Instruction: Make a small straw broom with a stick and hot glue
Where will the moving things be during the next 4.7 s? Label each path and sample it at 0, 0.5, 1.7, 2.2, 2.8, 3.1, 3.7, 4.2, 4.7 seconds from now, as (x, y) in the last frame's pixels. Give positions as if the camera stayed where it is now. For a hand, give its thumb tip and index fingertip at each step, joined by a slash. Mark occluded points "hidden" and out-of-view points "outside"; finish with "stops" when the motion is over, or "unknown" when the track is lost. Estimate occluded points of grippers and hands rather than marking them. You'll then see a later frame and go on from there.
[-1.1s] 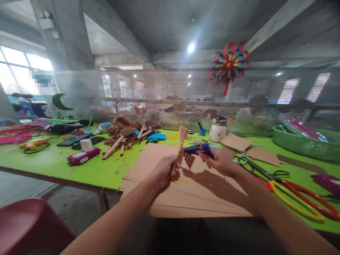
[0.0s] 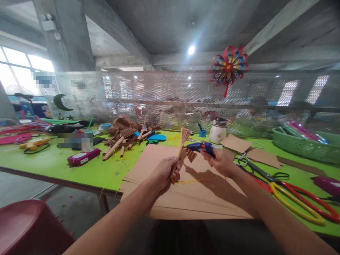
blue hot glue gun: (203, 147) (203, 147) (200, 150) (198, 155) (202, 148) stops
right hand: (202, 153)/(203, 158) (203, 152)/(202, 157) (201, 155)/(203, 161) (199, 161)/(201, 166) (202, 154)/(206, 161) stops

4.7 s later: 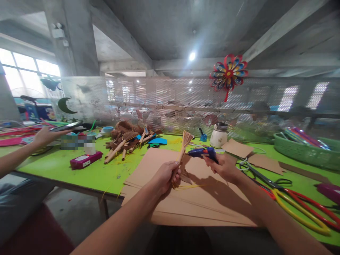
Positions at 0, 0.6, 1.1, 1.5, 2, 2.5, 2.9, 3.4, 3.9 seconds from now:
small brown straw broom: (182, 155) (181, 155) (178, 154) (179, 154) (177, 154) (176, 154) (181, 152) (185, 151) (188, 152)
blue hot glue gun: (205, 153) (205, 152) (209, 149) (212, 156) (222, 164) stops
left hand: (179, 163)/(182, 165) (178, 163)/(182, 165) (177, 162)/(179, 163) (177, 162)/(180, 161) (177, 161)/(177, 162) (175, 161)/(176, 162) (180, 163)/(182, 162) (184, 164)/(185, 162) (183, 165)/(186, 160)
right hand: (205, 158)/(207, 164) (205, 158)/(207, 165) (208, 154)/(210, 158) (216, 162)/(212, 156) (199, 165)/(198, 167) unknown

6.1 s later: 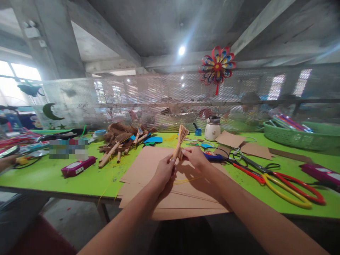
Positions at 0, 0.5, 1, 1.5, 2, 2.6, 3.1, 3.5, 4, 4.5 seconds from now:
right hand: (181, 150)/(180, 159) (182, 152)/(184, 159) (180, 153)/(183, 161) (187, 148)/(188, 155) (177, 157)/(176, 162) (178, 157)/(179, 164) (175, 161)/(175, 166) (176, 161)/(175, 167) (174, 164)/(173, 167) (177, 156)/(176, 162)

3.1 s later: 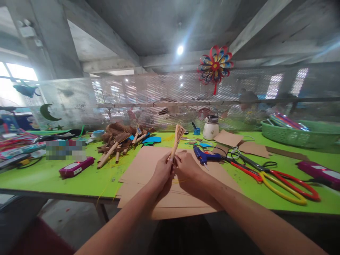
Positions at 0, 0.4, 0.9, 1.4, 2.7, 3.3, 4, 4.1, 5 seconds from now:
left hand: (175, 158)/(178, 157) (176, 157)/(176, 153) (175, 156)/(178, 152) (177, 157)/(178, 153) (179, 160)/(180, 153) (179, 160)/(179, 154) (177, 158)/(179, 155) (176, 158)/(178, 154) (169, 157)/(171, 160)
right hand: (174, 160)/(173, 165) (174, 160)/(173, 166) (173, 163)/(171, 167) (175, 156)/(174, 161) (183, 149)/(182, 155) (182, 151)/(180, 156) (177, 155)/(175, 160) (176, 157)/(175, 162) (186, 144)/(186, 151)

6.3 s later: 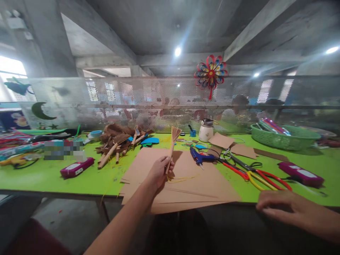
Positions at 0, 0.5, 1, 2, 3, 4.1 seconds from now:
small brown straw broom: (172, 151) (172, 145) (175, 145) (175, 145) (163, 145) (168, 143)
right hand: (267, 213)/(262, 214) (175, 155)/(173, 159) (173, 159)/(169, 158) (178, 156)/(179, 158) (175, 154)/(173, 161) (177, 152)/(174, 159)

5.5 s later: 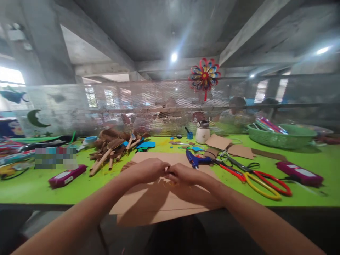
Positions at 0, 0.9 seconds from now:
small brown straw broom: (143, 169) (158, 163)
left hand: (163, 174)/(167, 177) (160, 165)/(154, 171)

